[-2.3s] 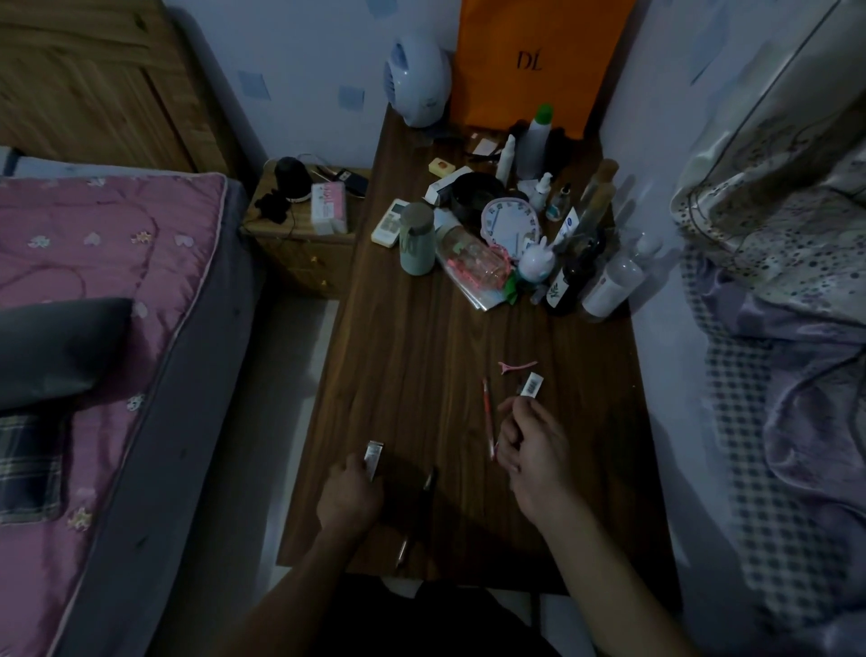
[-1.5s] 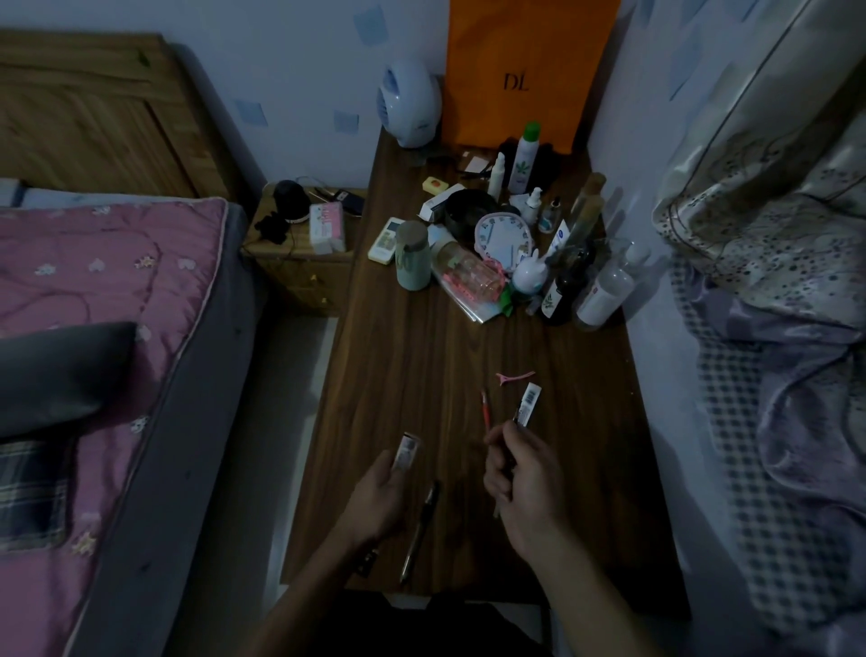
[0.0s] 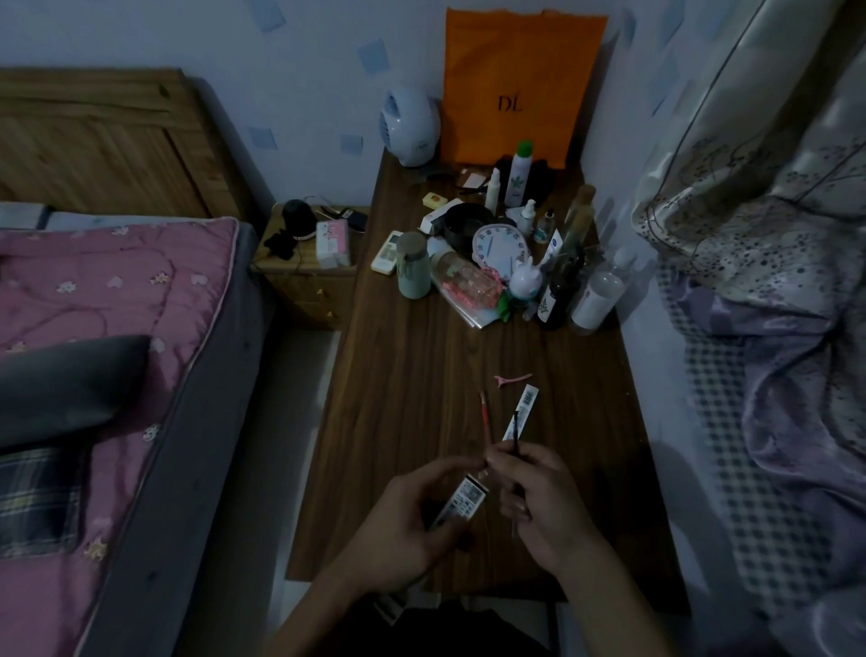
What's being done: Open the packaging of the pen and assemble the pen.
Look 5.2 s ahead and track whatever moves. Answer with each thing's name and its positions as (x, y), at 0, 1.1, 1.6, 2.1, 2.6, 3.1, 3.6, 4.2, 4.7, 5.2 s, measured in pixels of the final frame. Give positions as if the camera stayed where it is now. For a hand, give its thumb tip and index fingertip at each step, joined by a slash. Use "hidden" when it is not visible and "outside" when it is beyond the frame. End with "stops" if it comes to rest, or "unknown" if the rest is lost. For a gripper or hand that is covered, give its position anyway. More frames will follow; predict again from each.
black refill packet with white barcode label: (455, 511) (461, 502) (458, 487) (463, 471) stops
thin black pen refill: (516, 467) (544, 435) (547, 428) (550, 421) (539, 425) (507, 444) (496, 448) (489, 451) (478, 451) (479, 453)
left hand: (468, 512)/(484, 463) (489, 510)/(487, 452) (476, 495)/(478, 490) (477, 463)/(477, 486) (487, 470)/(492, 492) (485, 467)/(492, 491) (482, 468)/(476, 496) (485, 464)/(485, 490) (477, 464)/(478, 487) (485, 461)/(492, 484)
right hand: (482, 455)/(486, 459) (552, 411)/(525, 439) (555, 405)/(528, 431) (557, 395)/(530, 423) (529, 407)/(510, 424) (498, 428)/(473, 428) (522, 426)/(513, 409) (498, 441)/(495, 422) (483, 460)/(475, 419) (493, 458)/(487, 440)

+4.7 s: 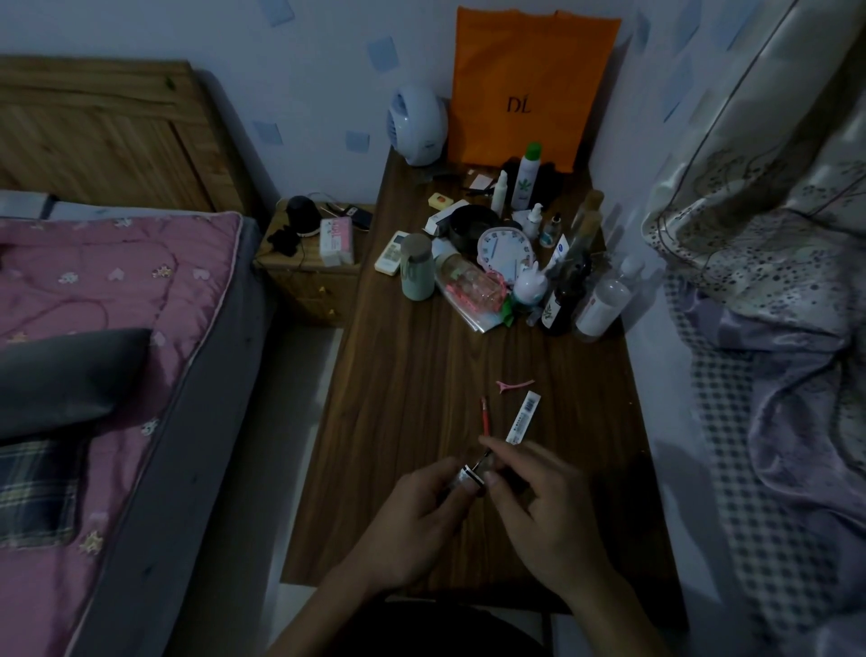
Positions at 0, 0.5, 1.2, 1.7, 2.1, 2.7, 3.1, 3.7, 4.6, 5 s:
black refill packet with white barcode label: (463, 482) (464, 486) (454, 496) (468, 501) (462, 498) (468, 500) (472, 497) (466, 489) (454, 484) (445, 504)
left hand: (479, 478)/(479, 501) (487, 475)/(493, 500) (476, 494)/(470, 520) (473, 507)/(469, 531) (469, 503)/(469, 525) (472, 505)/(476, 528) (476, 503)/(474, 526) (470, 494)/(468, 515) (459, 486)/(463, 506) (442, 515)/(447, 534)
right hand: (484, 473)/(477, 430) (495, 471)/(489, 453) (473, 490)/(466, 485) (498, 474)/(507, 441) (489, 483)/(480, 469) (490, 483)/(485, 475) (503, 455)/(490, 454) (477, 476)/(478, 455) (458, 483)/(457, 454) (459, 485)/(460, 461)

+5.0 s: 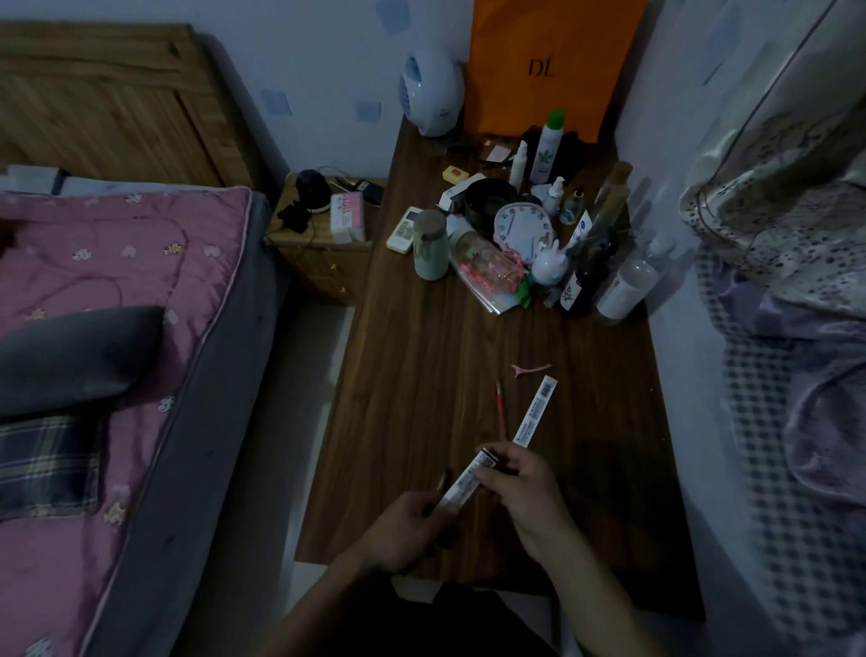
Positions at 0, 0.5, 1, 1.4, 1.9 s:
black refill packet with white barcode label: (459, 492) (471, 498) (472, 512) (465, 507) (464, 513)
left hand: (455, 503)/(460, 523) (460, 518)/(459, 539) (471, 535)/(455, 562) (462, 542)/(449, 550) (439, 523)/(434, 546)
right hand: (473, 473)/(474, 449) (482, 466)/(486, 449) (475, 477)/(478, 462) (469, 476)/(472, 462) (475, 484)/(473, 480)

